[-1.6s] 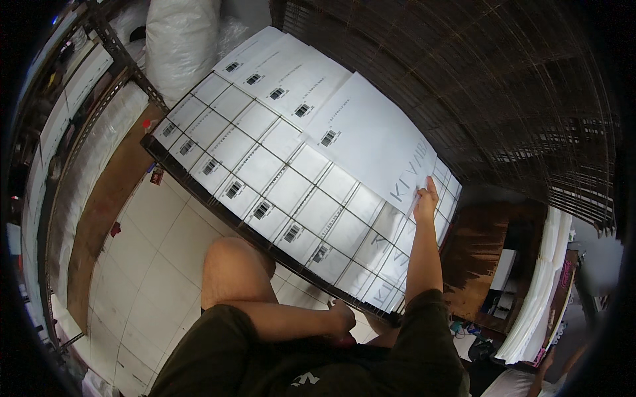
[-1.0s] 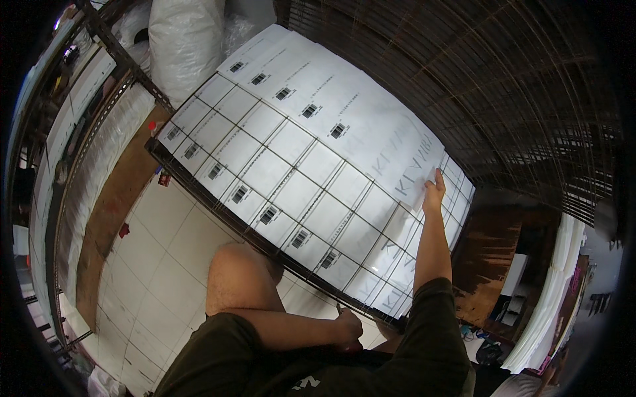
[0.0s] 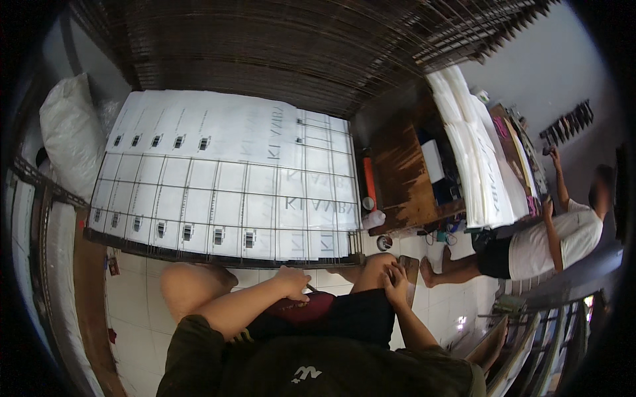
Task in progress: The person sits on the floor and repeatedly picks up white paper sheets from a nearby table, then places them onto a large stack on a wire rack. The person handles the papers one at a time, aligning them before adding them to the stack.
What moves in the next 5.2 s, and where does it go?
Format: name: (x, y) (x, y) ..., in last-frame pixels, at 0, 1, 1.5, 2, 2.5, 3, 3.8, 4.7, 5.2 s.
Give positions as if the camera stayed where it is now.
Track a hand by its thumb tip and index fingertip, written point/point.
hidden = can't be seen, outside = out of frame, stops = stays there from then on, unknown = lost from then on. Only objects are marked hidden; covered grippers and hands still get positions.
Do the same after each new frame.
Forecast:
white printed KLAMBY sheet: hidden (545, 168) (509, 157) (490, 133) (348, 189) (268, 133) (274, 137) stops
left hand: (307, 303)/(305, 283) (294, 290)/(291, 266) (298, 288)/(296, 265) (302, 291)/(297, 271) (303, 316)/(298, 300) (305, 310)/(304, 296) (310, 312)/(306, 296) (311, 307)/(307, 290) (301, 296)/(296, 276)
right hand: (385, 275)/(389, 266) (515, 202)/(516, 194) (508, 166)/(507, 170) (524, 94)/(538, 77) (411, 118)/(380, 72) (356, 141)/(349, 111) (324, 150)/(323, 133) (365, 194)/(369, 179) (460, 234)/(488, 226)

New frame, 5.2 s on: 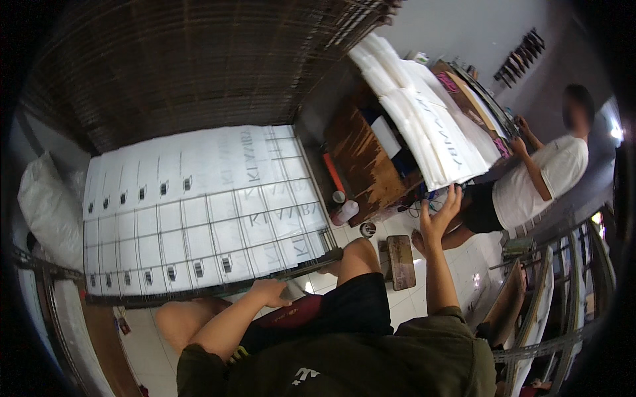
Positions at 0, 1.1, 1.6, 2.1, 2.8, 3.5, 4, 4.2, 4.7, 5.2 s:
white printed KLAMBY sheet: hidden (490, 101) (453, 138) (365, 116) (214, 162) (247, 162) (245, 162) stops
left hand: (291, 306)/(282, 288) (282, 298)/(275, 279) (285, 298)/(276, 280) (292, 305)/(281, 291) (296, 312)/(286, 302) (302, 317)/(292, 307) (303, 318)/(293, 307) (302, 318)/(291, 306) (300, 314)/(290, 301) (293, 306)/(279, 297)
right hand: (428, 201)/(454, 186) (487, 137)/(479, 140) (451, 124)/(453, 124) (393, 83)/(373, 43) (329, 122)/(308, 93) (303, 164)/(300, 150) (300, 162)/(298, 147) (309, 163)/(312, 147) (379, 268)/(389, 250) (365, 327)/(386, 285)

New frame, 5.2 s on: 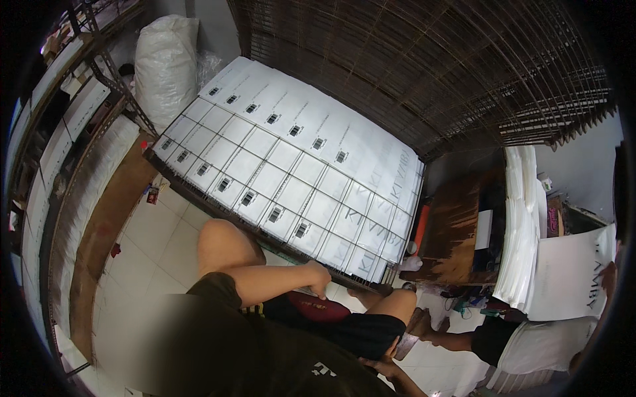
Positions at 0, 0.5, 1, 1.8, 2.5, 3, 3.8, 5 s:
left hand: (322, 301)/(315, 286) (319, 300)/(319, 285) (319, 301)/(316, 286) (319, 299)/(315, 284) (319, 299)/(316, 284) (317, 300)/(314, 284) (301, 303)/(300, 290) (316, 291)/(314, 287)
right hand: (358, 358)/(398, 339) (360, 360)/(383, 340) (358, 364)/(383, 340) (357, 360)/(395, 340) (359, 358)/(401, 340) (358, 358)/(399, 339) (351, 350)/(392, 329) unknown

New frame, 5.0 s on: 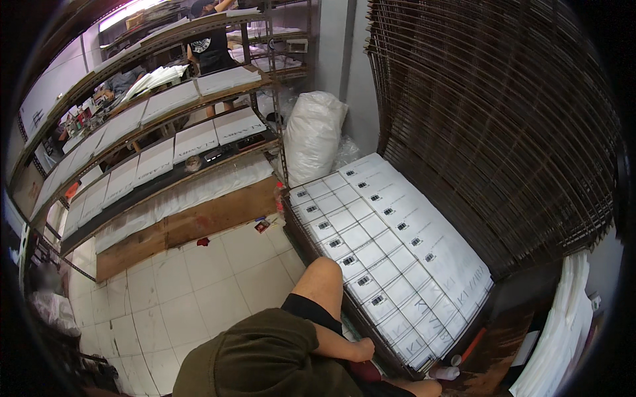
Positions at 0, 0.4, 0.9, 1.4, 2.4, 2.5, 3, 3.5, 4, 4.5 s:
left hand: (360, 358)/(361, 354) (357, 354)/(360, 352) (359, 356)/(363, 354) (360, 356)/(361, 347) (346, 351)/(350, 351) (346, 347)/(348, 349) (352, 349)/(351, 349) (362, 360)/(374, 353) stops

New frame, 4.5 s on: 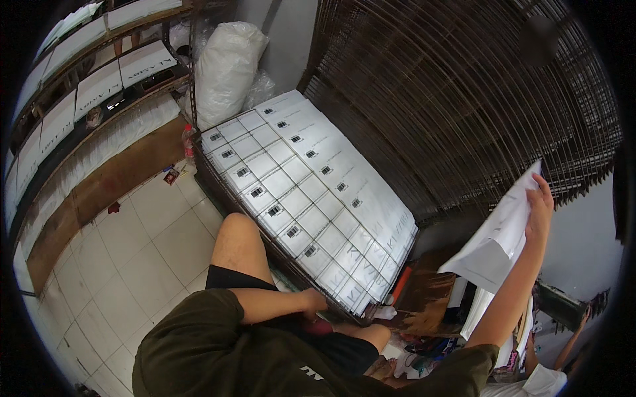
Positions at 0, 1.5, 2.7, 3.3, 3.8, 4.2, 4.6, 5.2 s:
white printed KLAMBY sheet: (500, 238) (248, 149) (249, 162) (251, 162) (227, 133) stops
white printed KLAMBY sheet: hidden hidden hidden hidden hidden (538, 314) (508, 316) (489, 258)
left hand: (311, 322)/(320, 310) (330, 329)/(342, 318) (337, 328)/(349, 318) (334, 331)/(347, 321) (310, 325)/(317, 316) (308, 319)/(316, 307) (310, 311)/(319, 300) (305, 319)/(312, 309)
right hand: (529, 193)/(533, 175) (265, 168)/(284, 155) (280, 187)/(294, 172) (282, 187)/(295, 173) (361, 234)/(372, 225) (510, 334)/(506, 344) (509, 321)/(506, 322) (524, 219)/(536, 208)

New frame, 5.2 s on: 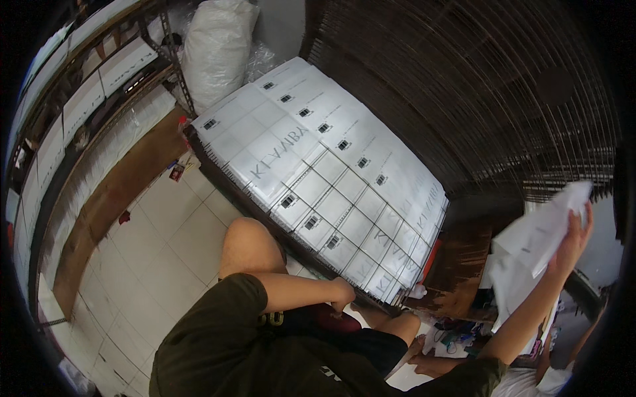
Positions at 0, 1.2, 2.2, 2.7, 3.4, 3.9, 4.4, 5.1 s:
white printed KLAMBY sheet: (532, 253) (274, 154) (271, 156) (271, 157) (273, 162) (274, 155) stops
left hand: (333, 316)/(340, 303) (334, 330)/(347, 321) (358, 322)/(366, 313) (363, 321)/(370, 311) (365, 320)/(372, 309) (333, 326)/(341, 317) (327, 316)/(334, 304) (324, 307)/(331, 291)
right hand: (571, 214)/(582, 200) (321, 189)/(336, 168) (309, 198)/(324, 175) (309, 198)/(321, 178) (308, 198)/(320, 180) (353, 227)/(359, 215) (454, 305)/(468, 298) (541, 310)/(529, 316)

